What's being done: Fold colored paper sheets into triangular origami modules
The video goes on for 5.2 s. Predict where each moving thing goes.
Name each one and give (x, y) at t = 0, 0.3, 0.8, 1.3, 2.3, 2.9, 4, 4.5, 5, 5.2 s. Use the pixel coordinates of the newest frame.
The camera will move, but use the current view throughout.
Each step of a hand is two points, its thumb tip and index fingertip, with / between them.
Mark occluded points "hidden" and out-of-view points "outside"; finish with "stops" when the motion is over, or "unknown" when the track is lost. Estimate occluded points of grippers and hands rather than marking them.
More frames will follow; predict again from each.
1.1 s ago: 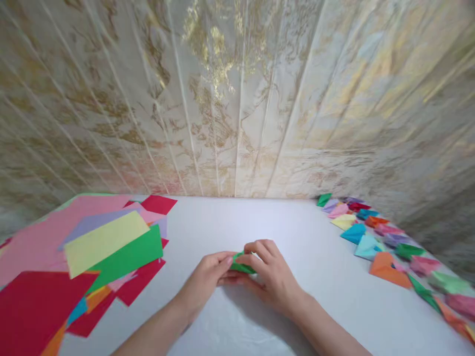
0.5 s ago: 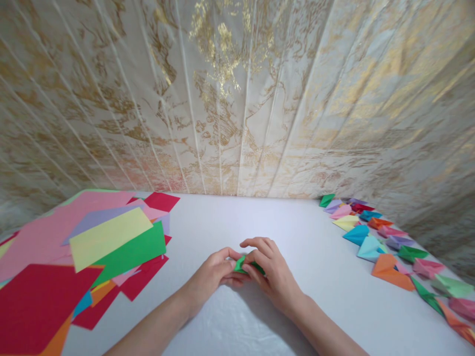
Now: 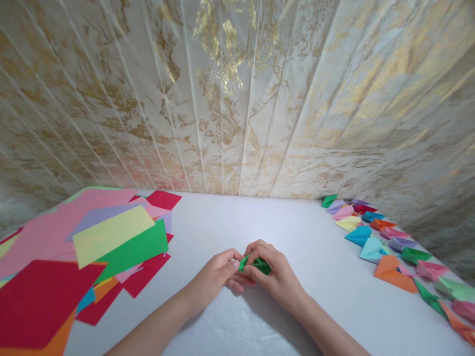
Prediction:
green folded paper module: (255, 265) (256, 269) (257, 271) (258, 271) (253, 268) (248, 262) (253, 255) (255, 260) stops
left hand: (248, 260)/(248, 267) (251, 269)/(243, 272) (247, 262)/(241, 276) (247, 267)/(241, 278) (243, 263)/(242, 254) (240, 258)/(238, 259) (239, 264)/(246, 259) (239, 264)/(246, 266) (240, 263)/(239, 269) (239, 264)/(239, 274)
right hand: (245, 264)/(248, 272) (246, 266)/(251, 273) (246, 266)/(253, 268) (246, 269)/(252, 271) (244, 268)/(247, 255) (245, 265)/(244, 266) (248, 260)/(244, 259) (247, 262)/(246, 263) stops

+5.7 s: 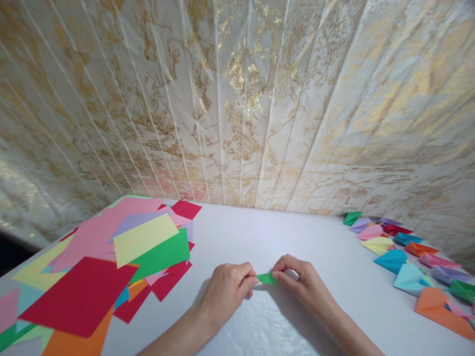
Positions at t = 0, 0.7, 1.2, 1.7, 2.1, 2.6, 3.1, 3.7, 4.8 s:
green folded paper module: (266, 279) (276, 278) (282, 268) (272, 258) (279, 266) (269, 256) (272, 259) (272, 258) (277, 268)
left hand: (256, 280)/(256, 293) (259, 286)/(266, 294) (270, 280)/(270, 296) (261, 270)/(263, 284) (270, 280)/(273, 298) (260, 271)/(259, 292) (261, 271)/(259, 292) (257, 268)/(258, 292) (258, 274)/(265, 278)
right hand: (274, 271)/(275, 279) (267, 279)/(270, 286) (266, 275)/(269, 286) (306, 244)/(301, 249) (264, 272)/(269, 285) (316, 238)/(320, 257) (283, 256)/(283, 260) (285, 254)/(280, 255) (267, 279)/(269, 282)

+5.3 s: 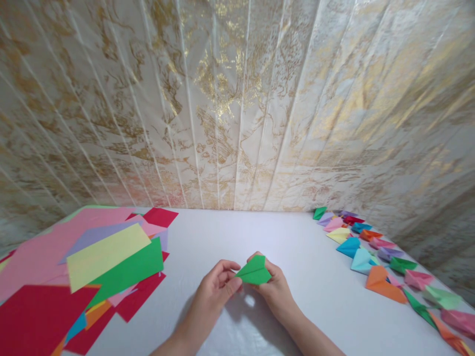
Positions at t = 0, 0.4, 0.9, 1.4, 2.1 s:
green folded paper module: (255, 271) (254, 273) (259, 278) (408, 310) (401, 304)
left hand: (242, 276)/(241, 272) (239, 273)/(239, 275) (243, 285)/(239, 278) (243, 286)/(243, 288) (242, 285)/(244, 288)
right hand: (244, 280)/(249, 279) (241, 278)/(249, 280) (263, 273)/(265, 277) (409, 303)/(410, 307) (414, 309)/(403, 289)

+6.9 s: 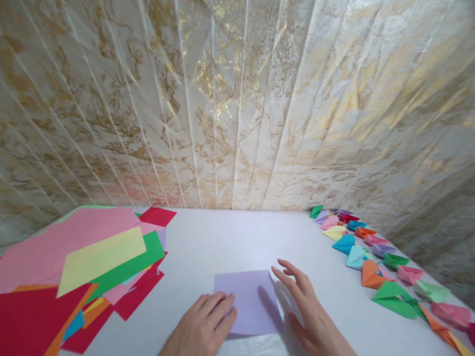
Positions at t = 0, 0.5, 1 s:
right hand: (293, 304)/(272, 272) (276, 311)/(262, 303) (291, 283)/(284, 263)

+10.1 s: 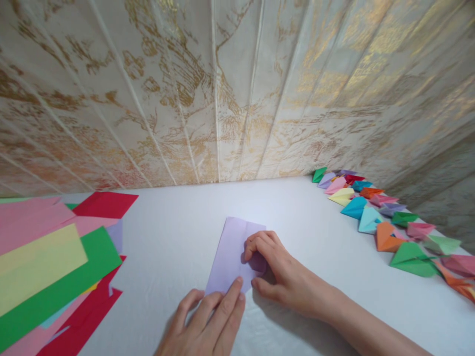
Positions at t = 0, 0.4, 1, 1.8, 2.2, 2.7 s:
lavender paper sheet: (236, 260) (226, 256) (225, 267) (225, 255) stops
right hand: (264, 280)/(248, 266) (267, 262)/(257, 262) (266, 297)/(252, 277) (263, 279)/(248, 277) (259, 284)/(246, 281) (259, 290)/(246, 280)

